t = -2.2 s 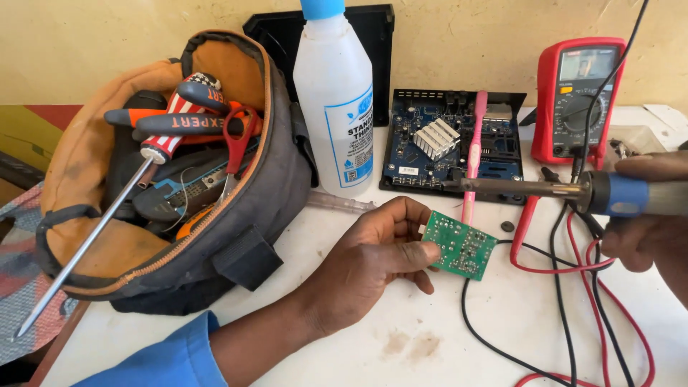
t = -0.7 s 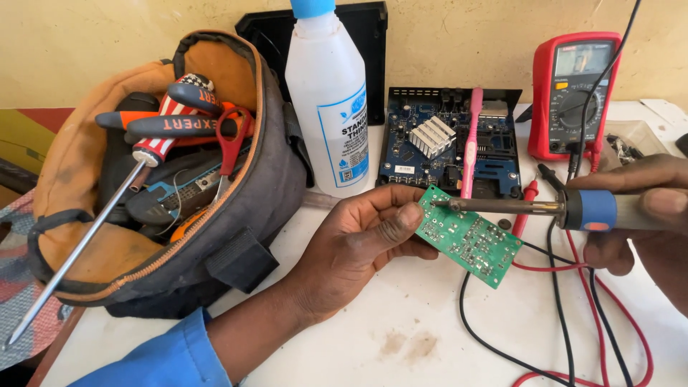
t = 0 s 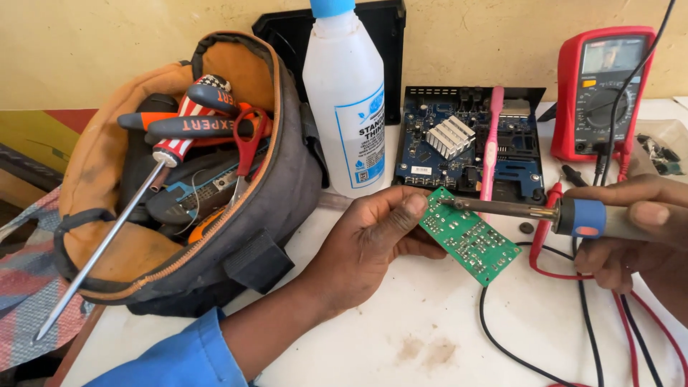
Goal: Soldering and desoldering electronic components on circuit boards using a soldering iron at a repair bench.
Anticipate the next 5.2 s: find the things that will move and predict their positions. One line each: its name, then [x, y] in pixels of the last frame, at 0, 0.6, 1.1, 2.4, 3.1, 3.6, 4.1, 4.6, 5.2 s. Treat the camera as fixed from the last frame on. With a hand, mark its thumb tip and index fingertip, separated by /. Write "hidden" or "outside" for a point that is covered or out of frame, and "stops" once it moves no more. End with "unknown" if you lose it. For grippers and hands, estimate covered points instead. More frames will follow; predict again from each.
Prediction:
small green circuit board: [470, 236] [475, 257] [473, 257] [468, 223] [466, 241] [455, 264] [446, 272] [449, 274] [454, 258]
blue and grey soldering iron: [585, 217] [595, 239] [593, 237] [581, 233] [593, 235] [605, 238] [607, 231] [596, 242] [597, 242]
left hand: [420, 200]/[447, 212] [439, 219]/[450, 239] [441, 217]/[447, 244] [427, 231]/[437, 213] [430, 237]/[429, 233] [432, 231]/[435, 229] [424, 236]/[447, 235] [424, 253]/[434, 238] [426, 246]/[433, 236]
right hand: [628, 202]/[580, 190] [643, 226]/[588, 209] [638, 221]/[584, 208] [617, 224]/[569, 209] [621, 210]/[566, 220] [639, 212]/[578, 212] [642, 205]/[582, 203] [639, 227]/[577, 214] [640, 224]/[576, 212]

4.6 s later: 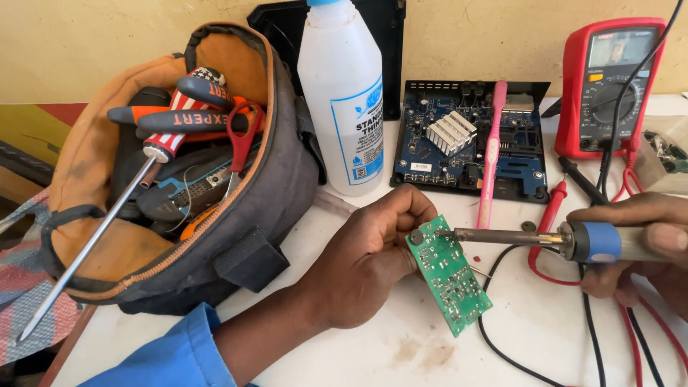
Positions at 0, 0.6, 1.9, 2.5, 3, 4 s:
small green circuit board: [448, 275] [454, 259] [441, 277] [433, 264] [441, 274] [459, 279]
blue and grey soldering iron: [600, 242] [601, 242] [596, 259] [581, 263] [575, 271] [609, 289]
left hand: [423, 254]/[433, 238] [425, 246]/[432, 236] [432, 246]/[426, 246] [399, 231]/[427, 230] [406, 265]/[434, 230] [419, 289]/[424, 260]
right hand: [645, 227]/[580, 213] [647, 224]/[580, 211] [630, 255]/[563, 225] [625, 263]/[566, 230] [615, 276]/[563, 233] [582, 252]/[590, 282]

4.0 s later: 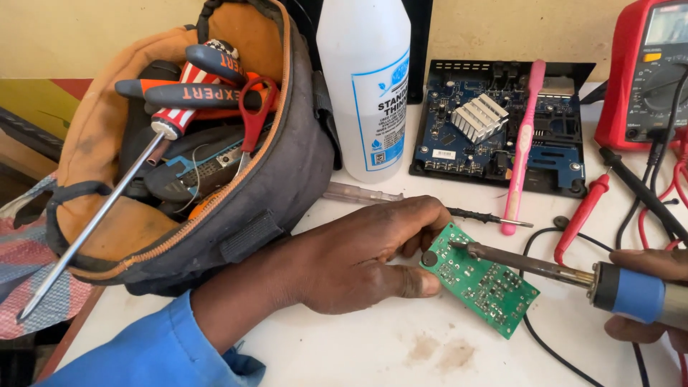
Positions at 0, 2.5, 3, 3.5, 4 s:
small green circuit board: [479, 279] [485, 291] [497, 283] [489, 261] [547, 281]
blue and grey soldering iron: [635, 295] hidden hidden [678, 202] [562, 191]
left hand: [435, 288]/[441, 257] [431, 259]/[442, 261] [440, 263]/[435, 255] [449, 257]/[430, 255] [525, 292]/[515, 285]

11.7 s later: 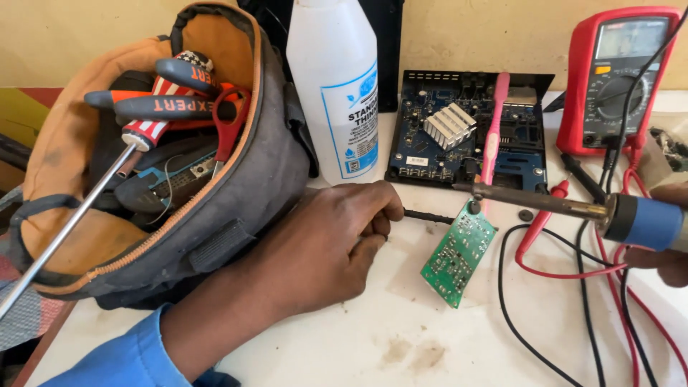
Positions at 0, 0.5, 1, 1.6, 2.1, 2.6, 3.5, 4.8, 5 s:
small green circuit board: [459, 255] [459, 255] [459, 255] [452, 253] [523, 278] [520, 276] [527, 286] [514, 274] [516, 280]
blue and grey soldering iron: hidden hidden outside outside [624, 147] [608, 155] [596, 181] [619, 168] [614, 159]
left hand: [369, 234]/[392, 225] [606, 172]/[637, 152] outside [490, 290]/[433, 218] [505, 304]/[508, 228] [513, 312]/[516, 235] [497, 263]/[513, 274] [496, 295]/[496, 263] [505, 326]/[481, 287]

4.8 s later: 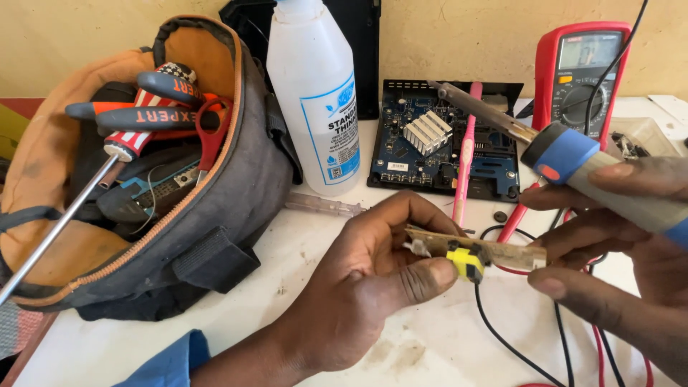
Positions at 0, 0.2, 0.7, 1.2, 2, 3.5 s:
small green circuit board: [475, 253] [475, 256] [458, 256] [438, 250] hidden hidden
blue and grey soldering iron: [563, 155] [557, 146] [539, 139] [549, 137] outside outside
left hand: [452, 266]/[457, 242] [460, 291]/[438, 258] [431, 282]/[419, 279] [436, 278]/[414, 262] [582, 144]/[590, 157] [581, 153]/[606, 155]
right hand: [542, 293]/[600, 175] [540, 287]/[580, 178] [503, 312]/[548, 178] [522, 259]/[539, 178] unknown

